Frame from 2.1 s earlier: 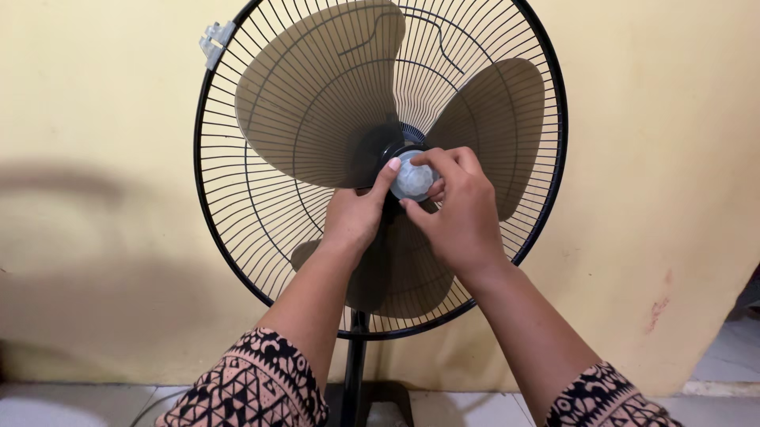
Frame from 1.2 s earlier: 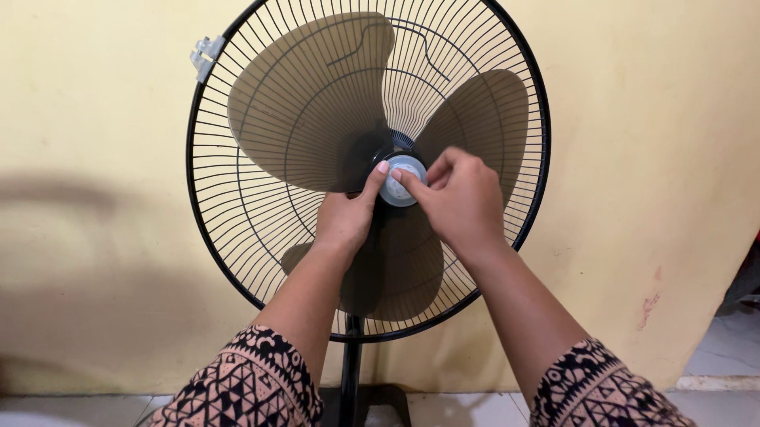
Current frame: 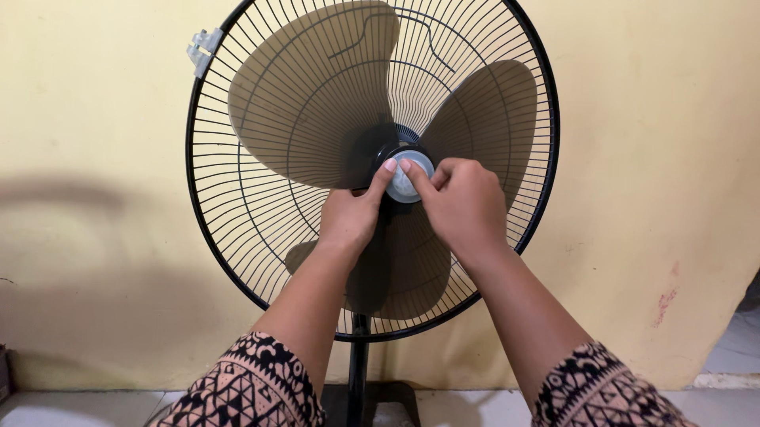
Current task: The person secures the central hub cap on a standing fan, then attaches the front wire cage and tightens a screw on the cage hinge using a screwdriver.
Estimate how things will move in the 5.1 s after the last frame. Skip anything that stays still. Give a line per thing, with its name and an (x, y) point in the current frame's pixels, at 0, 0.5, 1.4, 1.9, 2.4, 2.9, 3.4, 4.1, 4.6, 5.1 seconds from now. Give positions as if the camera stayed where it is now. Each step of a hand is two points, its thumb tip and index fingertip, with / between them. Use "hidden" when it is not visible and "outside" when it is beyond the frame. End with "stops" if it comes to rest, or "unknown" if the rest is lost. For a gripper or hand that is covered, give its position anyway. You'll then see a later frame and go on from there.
left hand: (392, 161)/(374, 176) (392, 161)/(377, 184) (389, 157)/(374, 182) (376, 152)/(363, 177) (400, 170)/(378, 179) (382, 151)/(369, 170) (395, 153)/(385, 161) (398, 165)/(379, 181) (392, 161)/(375, 166) (387, 158)/(373, 171)
right hand: (402, 169)/(436, 206) (400, 182)/(428, 173) (408, 190)/(419, 162) (399, 164)/(431, 190) (418, 143)/(428, 209) (407, 192)/(420, 163) (420, 197)/(411, 169) (407, 172)/(438, 179) (422, 194)/(406, 167) (405, 181)/(432, 180)

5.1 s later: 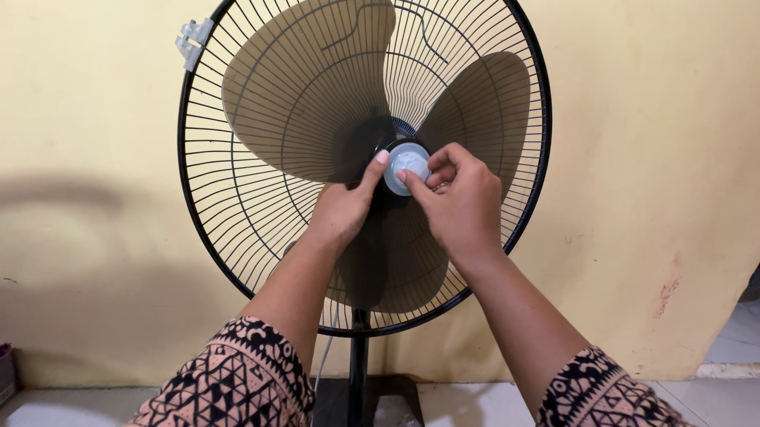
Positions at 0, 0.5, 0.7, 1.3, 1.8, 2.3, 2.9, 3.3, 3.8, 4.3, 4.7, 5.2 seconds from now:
pale blue plastic hub cap: (407, 168) (412, 172) (412, 175) (411, 178) (403, 178) (405, 180) (396, 179) (402, 183) (408, 181) (411, 180) (407, 177) (401, 179)
left hand: (383, 154)/(370, 166) (392, 162)/(374, 173) (393, 163)/(377, 163) (385, 155)/(364, 188) (381, 156)/(368, 196) (388, 161)/(362, 203) (387, 163)/(366, 205) (380, 163)/(355, 203) (373, 156)/(358, 201) (372, 156)/(349, 192) (367, 155)/(344, 192) (367, 155)/(339, 190)
right hand: (401, 176)/(428, 175) (413, 188)/(413, 157) (401, 184)/(432, 170) (415, 201)/(409, 166) (401, 202)/(391, 166) (395, 192)/(414, 171) (389, 191)/(393, 162) (396, 197)/(418, 179) (410, 203)/(406, 167) (405, 200)/(402, 169) (399, 204)/(401, 167) (393, 206)/(399, 168)

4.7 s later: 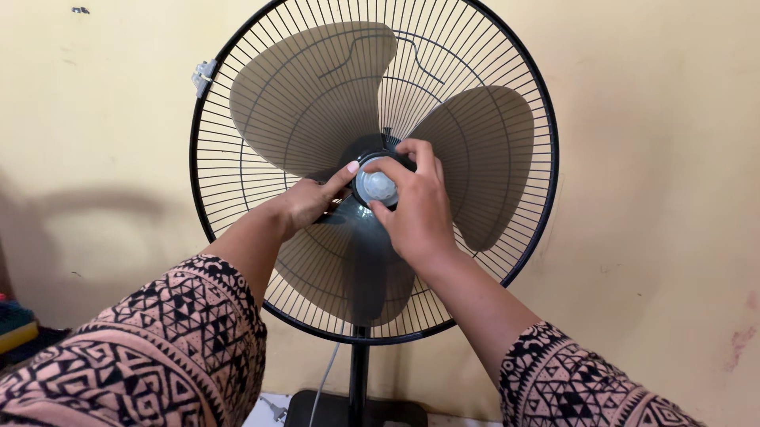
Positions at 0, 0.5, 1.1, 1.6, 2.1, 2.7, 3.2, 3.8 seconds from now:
right hand: (373, 208)/(371, 173) (371, 211)/(372, 175) (373, 207)/(372, 169) (369, 208)/(376, 152) (368, 217)/(363, 185) (361, 208)/(365, 158) (361, 206)/(366, 150) (362, 206)/(366, 151)

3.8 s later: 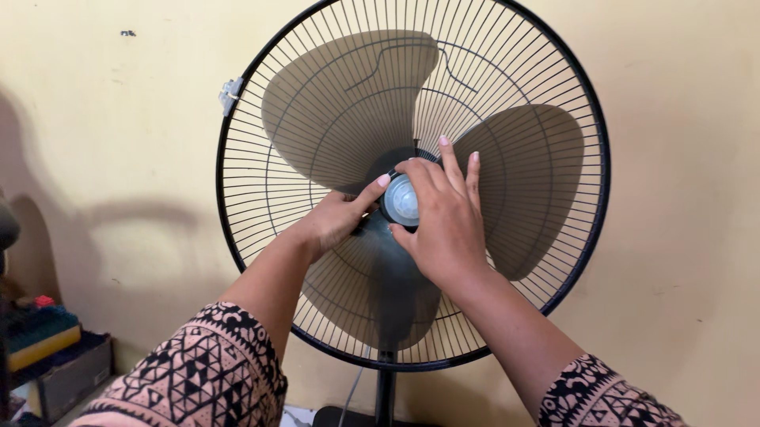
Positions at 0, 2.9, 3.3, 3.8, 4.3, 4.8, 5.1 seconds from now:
left hand: (385, 177)/(374, 212) (378, 164)/(376, 183) (383, 174)/(382, 183) (383, 170)/(381, 185) (385, 175)/(381, 194) (387, 176)/(380, 205) (382, 172)/(381, 201)

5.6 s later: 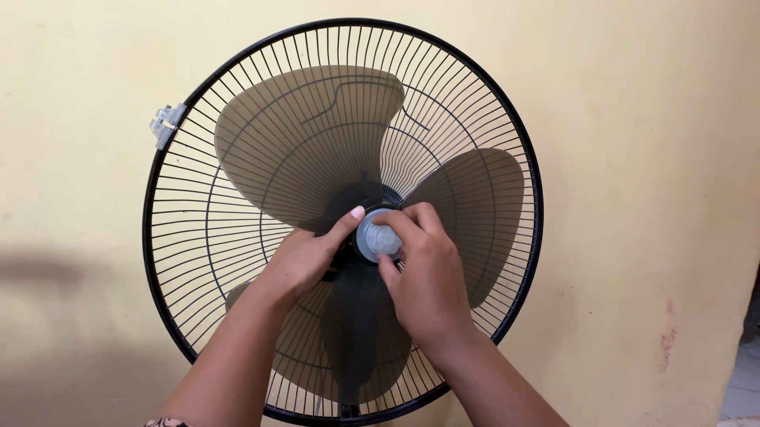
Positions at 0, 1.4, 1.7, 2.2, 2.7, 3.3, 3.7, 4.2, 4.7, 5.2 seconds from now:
left hand: (358, 212)/(342, 252) (354, 212)/(341, 244) (356, 213)/(333, 265) (347, 208)/(327, 254) (345, 208)/(328, 226) (349, 206)/(324, 251) (347, 207)/(324, 249) (349, 206)/(326, 252) stops
right hand: (379, 260)/(377, 226) (369, 251)/(387, 223) (355, 242)/(401, 232) (369, 258)/(367, 229) (362, 219)/(402, 218) (370, 254)/(369, 224) (355, 238)/(400, 229) (375, 259)/(369, 227) (359, 234)/(400, 223) (373, 262)/(363, 232)

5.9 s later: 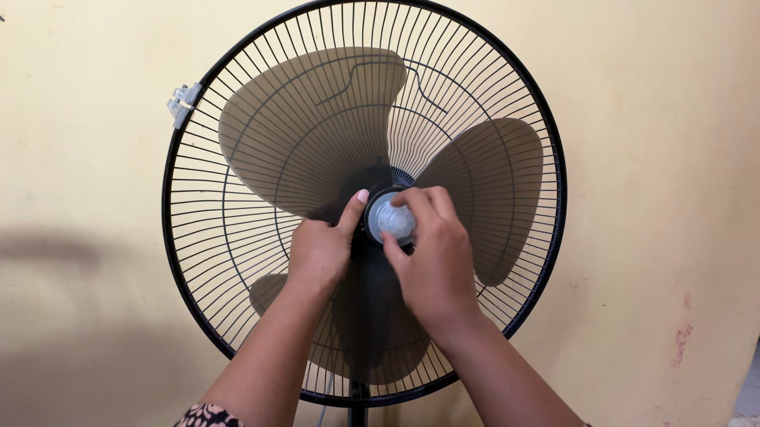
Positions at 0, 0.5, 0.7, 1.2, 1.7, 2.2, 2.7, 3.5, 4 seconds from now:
left hand: (364, 195)/(339, 254) (366, 196)/(340, 244) (366, 196)/(339, 247) (364, 197)/(341, 253) (363, 196)/(346, 242) (361, 195)/(347, 227) (363, 195)/(341, 249) (362, 196)/(336, 252) (360, 195)/(341, 242)
right hand: (385, 237)/(394, 208) (388, 224)/(415, 209) (377, 224)/(414, 213) (383, 239)/(391, 210) (381, 233)/(398, 208) (386, 215)/(420, 211) (387, 240)/(387, 209) (385, 241)/(389, 211) (373, 225)/(407, 204)

